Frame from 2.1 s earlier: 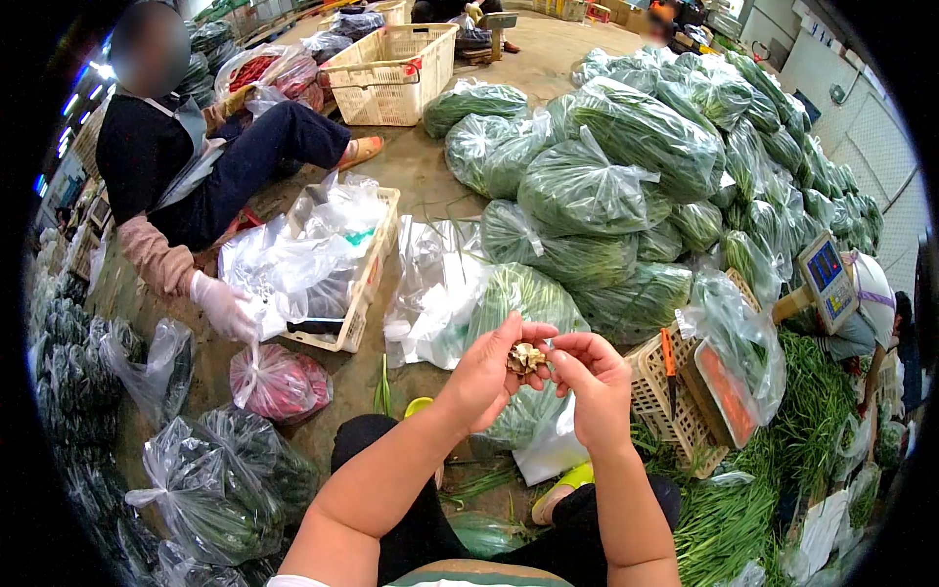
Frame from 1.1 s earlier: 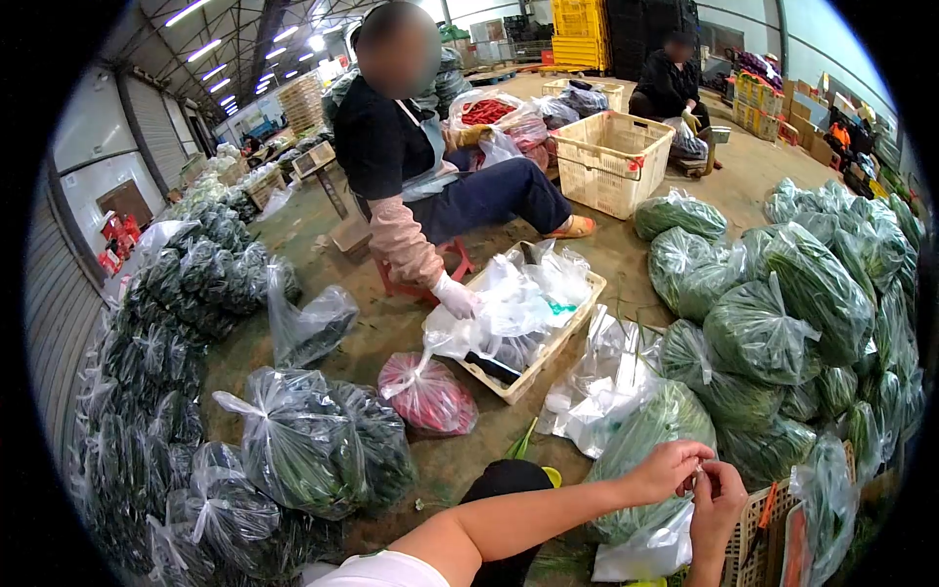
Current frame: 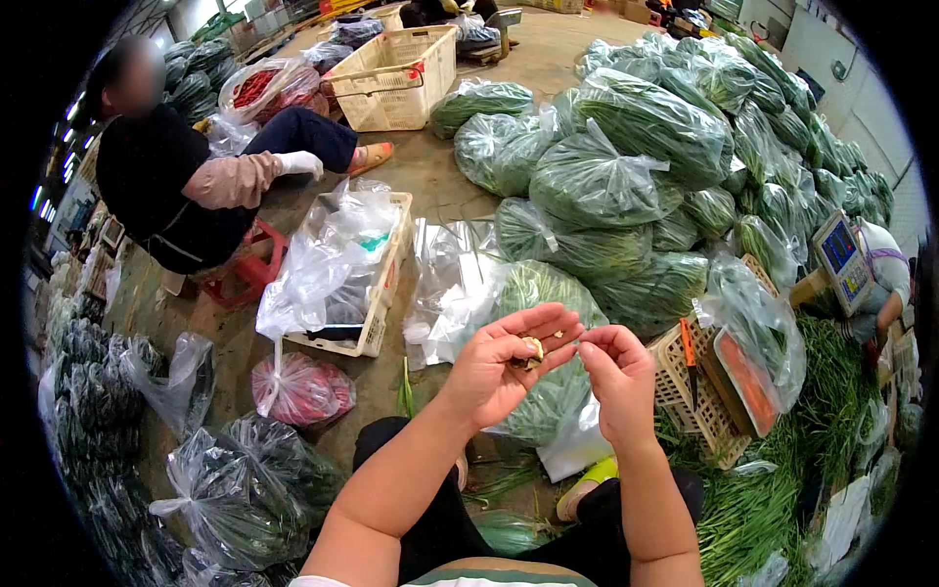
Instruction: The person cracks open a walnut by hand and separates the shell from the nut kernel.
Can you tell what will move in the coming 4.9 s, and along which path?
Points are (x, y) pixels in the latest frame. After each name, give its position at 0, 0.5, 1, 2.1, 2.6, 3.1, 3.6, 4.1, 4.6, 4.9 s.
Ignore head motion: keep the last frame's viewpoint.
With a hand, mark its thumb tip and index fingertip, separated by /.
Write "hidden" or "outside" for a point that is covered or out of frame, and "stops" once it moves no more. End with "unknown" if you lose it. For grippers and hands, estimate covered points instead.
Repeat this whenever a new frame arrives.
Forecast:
cracked walnut: (530, 352) (541, 364) (548, 376) (564, 352) (571, 350) (573, 353) (576, 356) stops
left hand: (533, 350)/(560, 310) (550, 365)/(571, 317) (553, 353)/(572, 334) (575, 361)/(575, 343) (572, 359)/(576, 345) (574, 363)/(583, 344) (575, 364)/(578, 346) (576, 366)/(582, 353) (570, 355)/(577, 342) (579, 363)/(583, 351)
right hand: (586, 346)/(585, 340) (572, 357)/(580, 349) (674, 549)/(655, 548) (608, 345)/(579, 329) (590, 359)/(590, 348) (583, 365)/(593, 354) (591, 367)/(595, 360) (596, 368)/(604, 368) (602, 363)/(601, 359) (596, 368)/(597, 362)

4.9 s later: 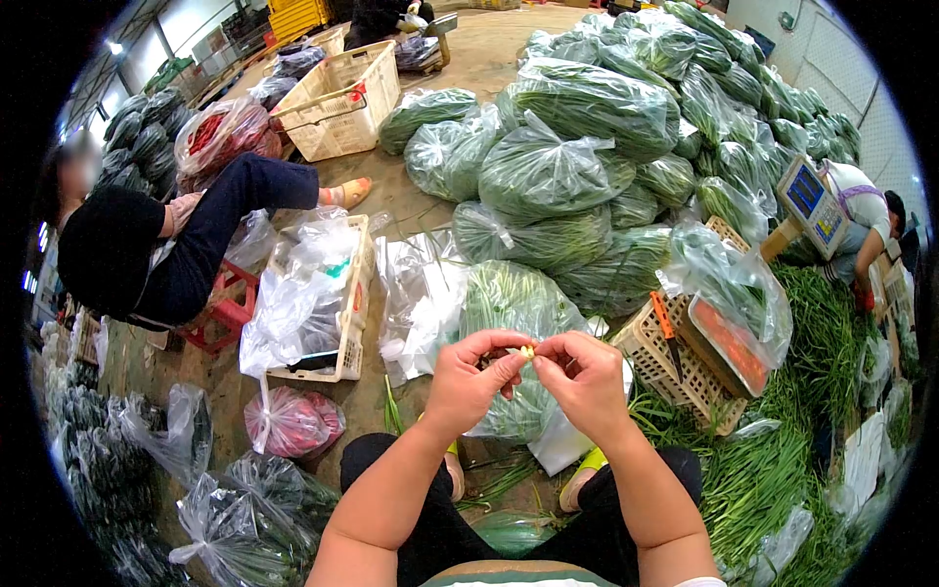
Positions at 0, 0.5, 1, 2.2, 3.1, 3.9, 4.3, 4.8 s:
left hand: (523, 357)/(528, 344) (528, 364)/(533, 354) (520, 356)/(523, 348) (516, 354)/(521, 346) (506, 341)/(510, 336) (530, 356)/(534, 353) (522, 357)/(532, 354) (507, 346)/(513, 340)
right hand: (543, 360)/(543, 353) (548, 367)/(554, 365) (531, 365)/(546, 360) (539, 347)/(529, 342) outside (545, 360)/(548, 357) (542, 357)/(539, 362) (539, 357)/(537, 350)

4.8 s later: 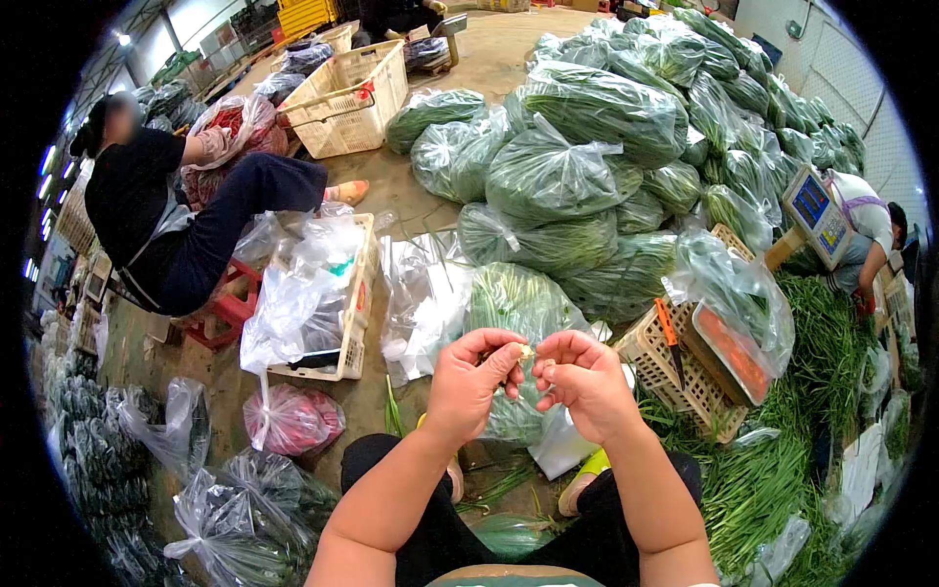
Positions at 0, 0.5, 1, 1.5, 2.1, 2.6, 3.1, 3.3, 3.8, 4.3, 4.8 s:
cracked walnut: (525, 352) (534, 356) (535, 362) (531, 360) (532, 356) (536, 359) (537, 365) (537, 367) (486, 402) (490, 381) (493, 364)
left hand: (515, 349)/(522, 344) (528, 361)/(528, 353) (525, 358)/(527, 356) (518, 354)/(522, 354) (523, 354)/(520, 350) (530, 367)/(528, 356) (531, 363)/(535, 362) (532, 365)/(539, 367) (509, 369)/(513, 365) (454, 533)/(478, 533) (476, 335)/(509, 319)
right hand: (548, 362)/(545, 354) (541, 362)/(540, 371) (545, 369)/(546, 372) (550, 364)/(545, 366) (539, 367)/(543, 370) (540, 365)/(538, 368) (546, 371)/(544, 374) (546, 374)/(546, 375) (551, 367)/(549, 379) (493, 464)/(487, 453) (516, 390)/(520, 372)

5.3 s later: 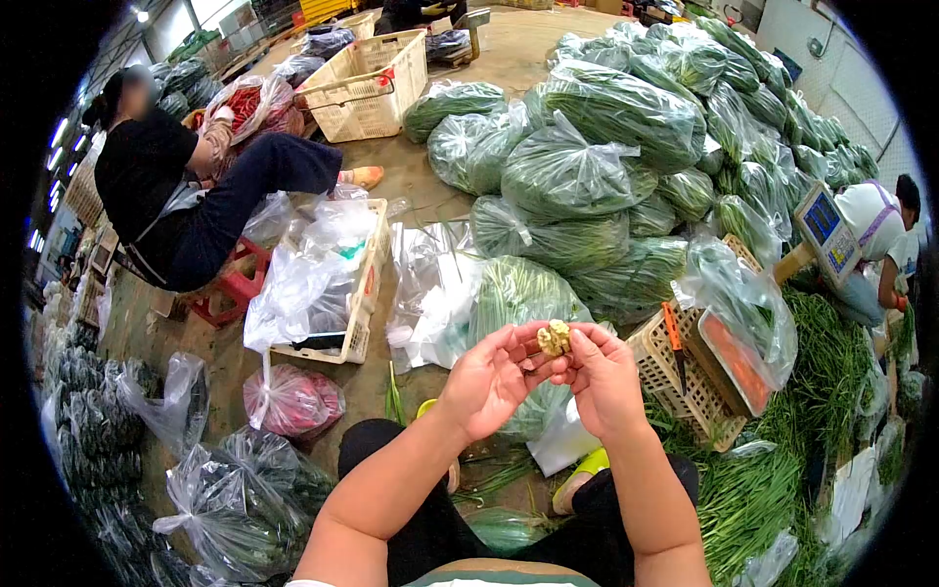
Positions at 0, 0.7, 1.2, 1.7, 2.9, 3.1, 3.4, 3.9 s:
cracked walnut: (553, 339) (538, 346) (543, 353) (531, 348) (545, 354) stops
left hand: (507, 327)/(550, 324) (526, 346)/(534, 327) (543, 372)/(545, 333) (522, 350)/(535, 334) (542, 373)/(546, 343) (540, 376)/(546, 349) (541, 375)/(542, 352) (523, 352)/(526, 336)
right hand: (575, 334)/(560, 331) (553, 348)/(549, 329) (556, 351)/(552, 339) (566, 359)/(565, 341) (550, 364)/(556, 340) (551, 369)/(554, 343) (563, 365)/(554, 342) (568, 362)/(550, 342)

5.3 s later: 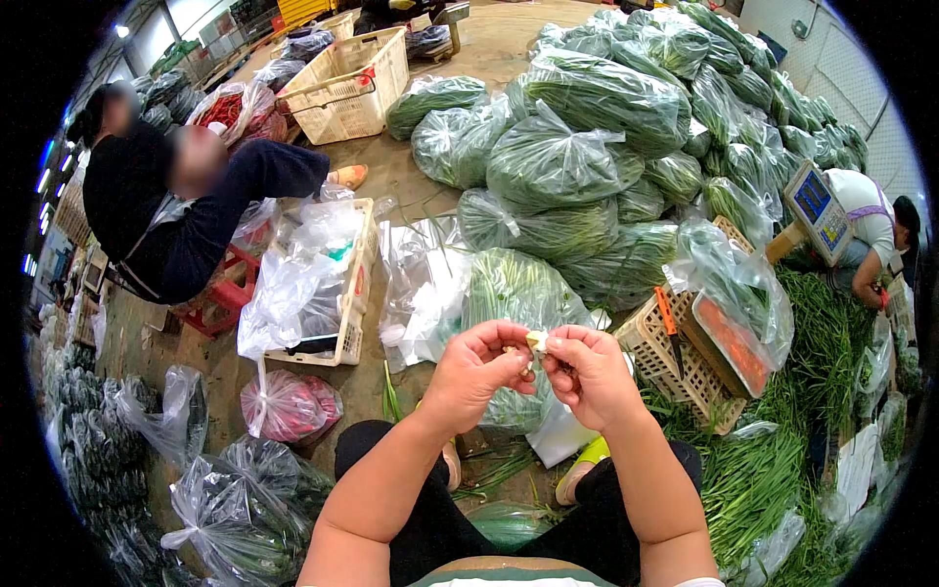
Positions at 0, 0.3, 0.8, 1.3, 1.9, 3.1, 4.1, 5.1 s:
cracked walnut: (534, 343) (534, 349) (534, 341) (540, 350) (520, 346) (528, 349) (511, 335) (533, 342)
left hand: (525, 352)/(530, 338) (526, 347)/(533, 338) (521, 345)/(518, 336) (541, 360)/(542, 336) (513, 337)/(530, 329) (511, 333)/(520, 339) (500, 322)/(522, 322) (521, 353)/(516, 351)
right hand: (554, 338)/(548, 347) (553, 337)/(548, 355) (543, 350)/(545, 357) (549, 356)/(552, 363) (544, 369)/(548, 379) (539, 359)/(534, 351) (559, 340)/(554, 339) (543, 350)/(545, 335)

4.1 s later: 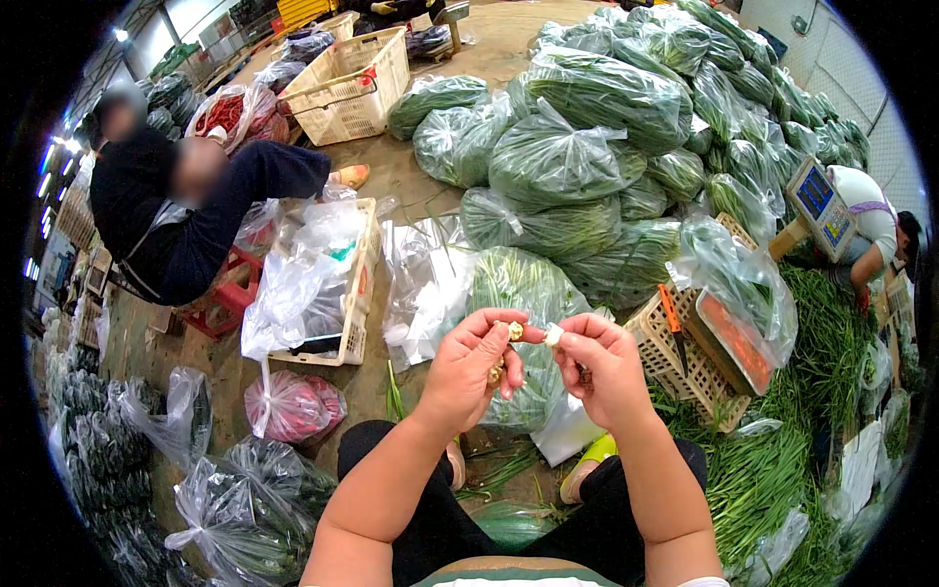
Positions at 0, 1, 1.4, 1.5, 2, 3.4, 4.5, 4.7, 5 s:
cracked walnut: (514, 333) (536, 340) (538, 345) (538, 345) (538, 355) (527, 351) (525, 355) (532, 347) (546, 337)
left hand: (502, 321)/(524, 320) (523, 352)/(518, 349) (526, 352)/(526, 349) (524, 352)/(526, 351) (512, 343)/(508, 351) (516, 351)/(514, 356) (513, 358)/(505, 360) (505, 352)/(497, 356) (505, 348)/(502, 347)
right hand: (562, 338)/(557, 337) (545, 348)/(548, 333) (548, 353)/(542, 344) (549, 354)/(541, 345) (549, 356)/(534, 350) (537, 356)/(526, 341) (529, 365)/(527, 346) (542, 355)/(534, 339) (563, 339)/(544, 327)

